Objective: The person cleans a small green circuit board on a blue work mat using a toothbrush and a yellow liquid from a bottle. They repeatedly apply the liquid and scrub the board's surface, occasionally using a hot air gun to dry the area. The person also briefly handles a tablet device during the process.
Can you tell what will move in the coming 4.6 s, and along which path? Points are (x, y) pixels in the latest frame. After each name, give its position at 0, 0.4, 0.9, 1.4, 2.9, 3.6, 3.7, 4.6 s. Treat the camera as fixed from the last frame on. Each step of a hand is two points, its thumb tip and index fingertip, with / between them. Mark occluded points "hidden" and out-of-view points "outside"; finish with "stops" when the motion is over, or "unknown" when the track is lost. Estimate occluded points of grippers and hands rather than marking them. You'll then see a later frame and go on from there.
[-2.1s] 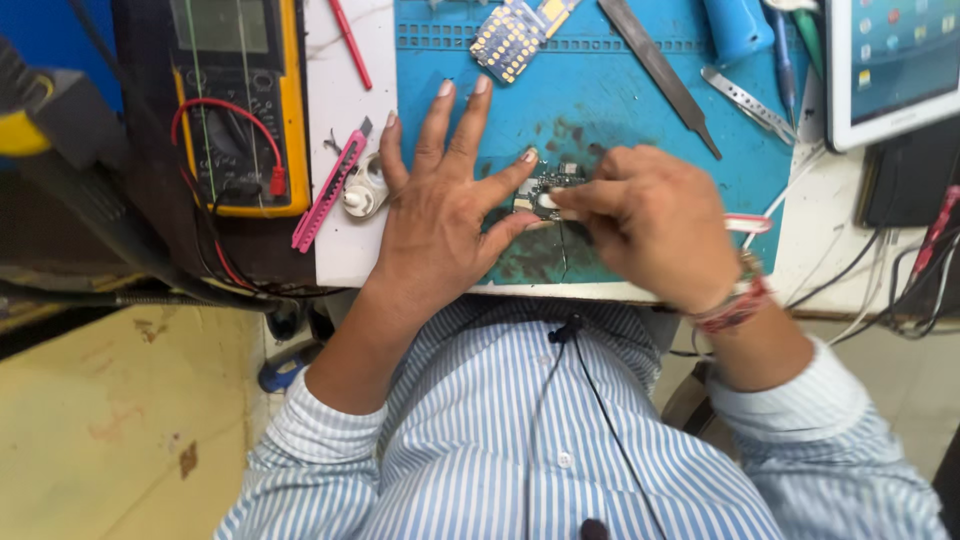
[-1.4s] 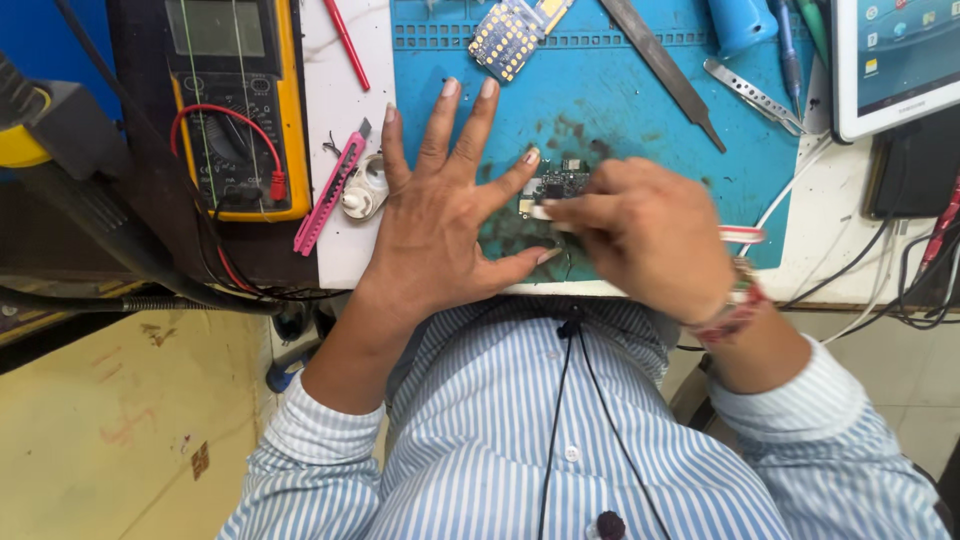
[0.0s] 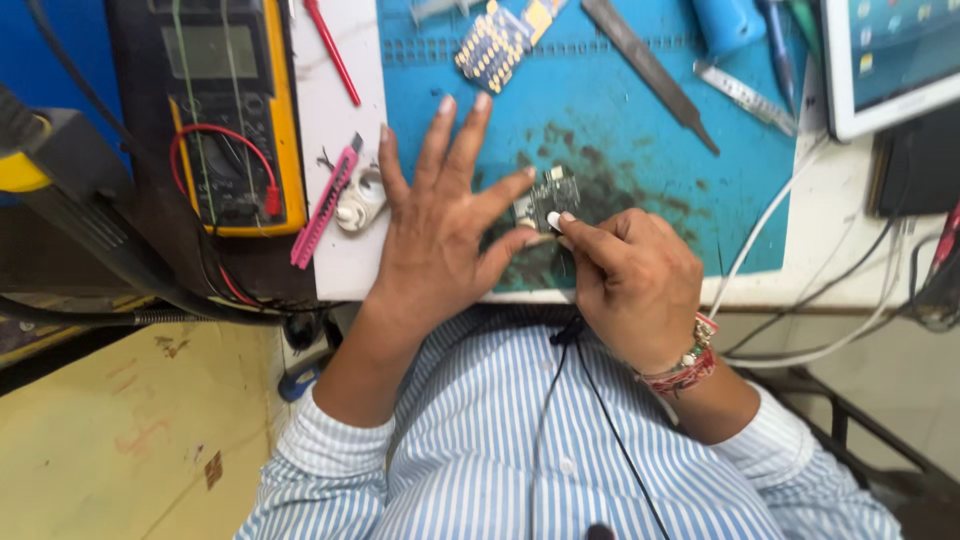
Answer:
red and white toothbrush: (557, 220) (542, 193) (550, 196) (559, 208) (572, 183) (563, 209) (561, 206) (560, 178)
small green circuit board: (554, 199) (541, 216) (541, 209) (551, 196) (552, 209) (552, 201) (548, 202) (544, 203)
right hand: (572, 239)/(558, 220) (562, 217)/(550, 200) (567, 216)/(555, 199) (574, 230)/(563, 211) (583, 202)/(581, 191) (573, 237)/(570, 221) (571, 223)/(568, 209) (570, 204)/(570, 188)

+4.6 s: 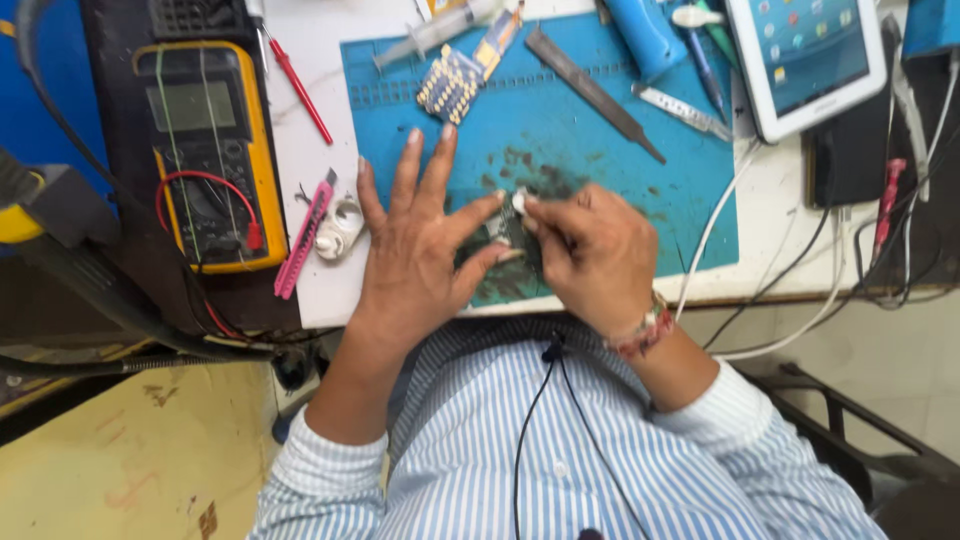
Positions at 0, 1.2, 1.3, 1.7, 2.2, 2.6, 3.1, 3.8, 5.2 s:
red and white toothbrush: (521, 201) (520, 215) (528, 225) (526, 193) (553, 244) (562, 226) (526, 218) (515, 200) (512, 209)
left hand: (507, 254)/(497, 203) (503, 254)/(498, 203) (505, 255)/(495, 198) (503, 258)/(492, 206) (509, 253)/(487, 200) (520, 271)/(489, 180) (519, 261)/(499, 195) (520, 265)/(502, 200) (518, 260)/(499, 193)
right hand: (533, 224)/(531, 209) (534, 234)/(534, 223) (539, 239)/(534, 222) (539, 212)/(539, 198) (564, 261)/(558, 242) (571, 243)/(570, 221) (541, 239)/(535, 220) (531, 222)/(526, 208) (525, 233)/(520, 216)

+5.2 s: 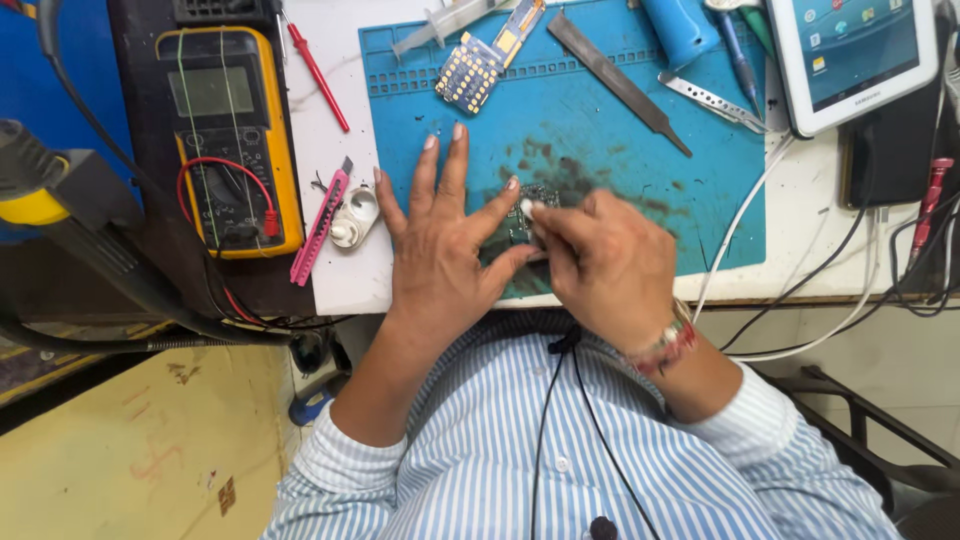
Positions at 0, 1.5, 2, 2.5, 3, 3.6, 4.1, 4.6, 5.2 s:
red and white toothbrush: (528, 208) (621, 233) (621, 233) (621, 233) (591, 184) (550, 212) (539, 225) (540, 219) (545, 193)

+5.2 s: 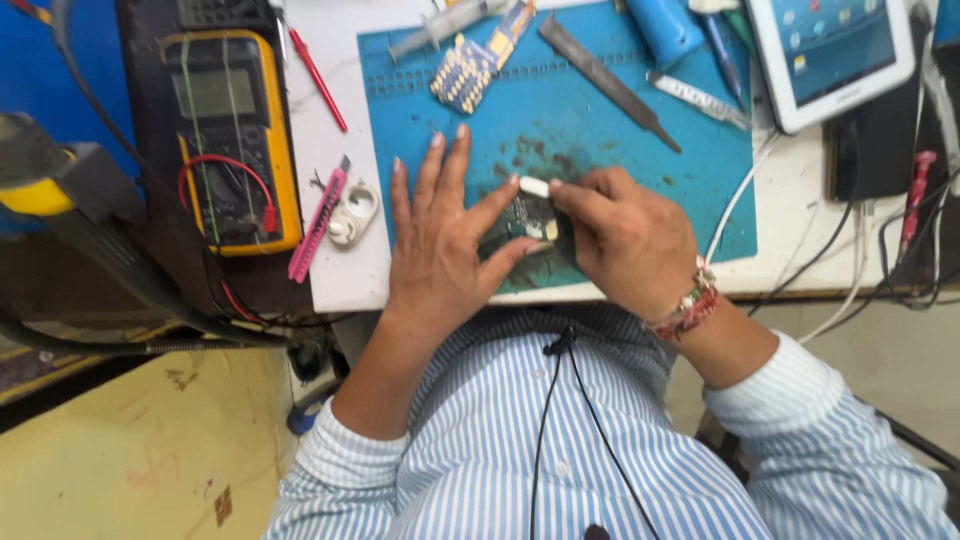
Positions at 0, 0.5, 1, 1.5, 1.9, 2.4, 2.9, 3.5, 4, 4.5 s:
red and white toothbrush: (535, 187) (535, 190) (557, 196) (526, 196) (534, 204) (583, 219) (541, 277) (586, 220) (565, 210) (568, 208)
left hand: (534, 244)/(513, 179) (532, 245)/(511, 178) (533, 248)/(510, 178) (532, 249)/(510, 176) (532, 252)/(510, 181) (530, 247)/(512, 178) (543, 288)/(538, 260) (533, 250)/(495, 183) (543, 260)/(517, 188) (537, 252)/(521, 193)
right hand: (573, 219)/(553, 198) (575, 221)/(558, 200) (587, 217)/(566, 197) (573, 222)/(553, 201) (577, 231)/(552, 207) (619, 242)/(597, 225) (566, 290)/(552, 276) (598, 236)/(606, 218) (578, 223)/(582, 204) (574, 221)/(573, 196)

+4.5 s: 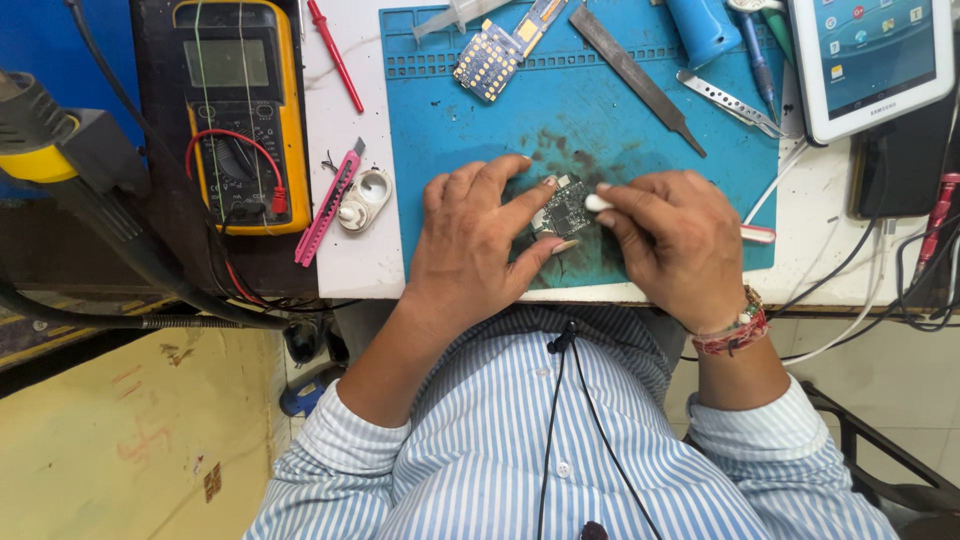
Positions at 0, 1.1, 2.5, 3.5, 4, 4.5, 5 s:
red and white toothbrush: (597, 202) (573, 195) (573, 193) (577, 201) (577, 216) (641, 149) (637, 148)
right hand: (600, 216)/(602, 190) (584, 218)/(588, 203) (582, 213)/(587, 201) (582, 210)/(592, 200) (581, 206)/(591, 197) (644, 160)/(653, 149) (636, 167)/(648, 149)

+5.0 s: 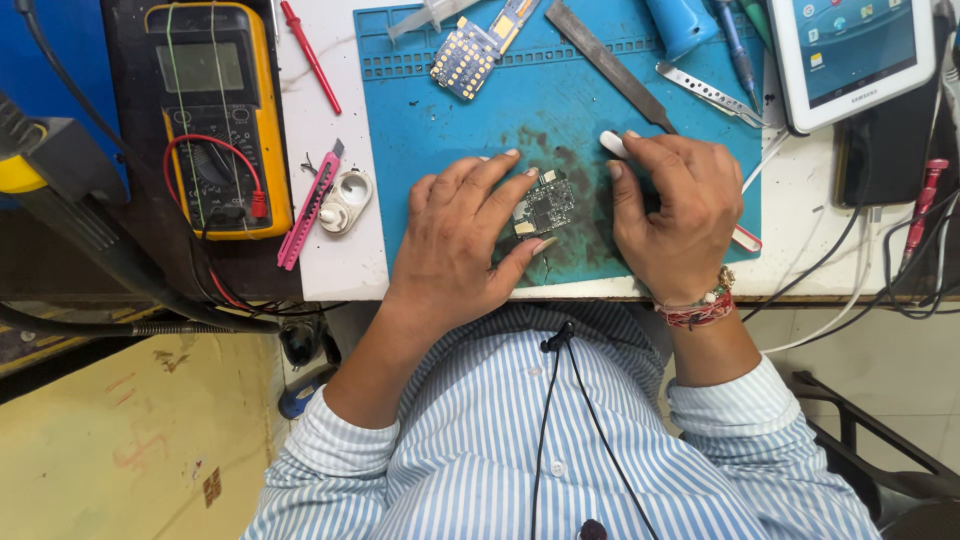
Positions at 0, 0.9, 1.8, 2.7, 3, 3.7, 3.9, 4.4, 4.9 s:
red and white toothbrush: (615, 144) (686, 190) stops
right hand: (618, 163)/(629, 145) (786, 92)/(918, 6) (683, 183)/(740, 114) (780, 9)/outside (776, 30)/outside (785, 14)/outside (799, 27)/outside (648, 221)/(708, 185) (663, 212)/(708, 186)

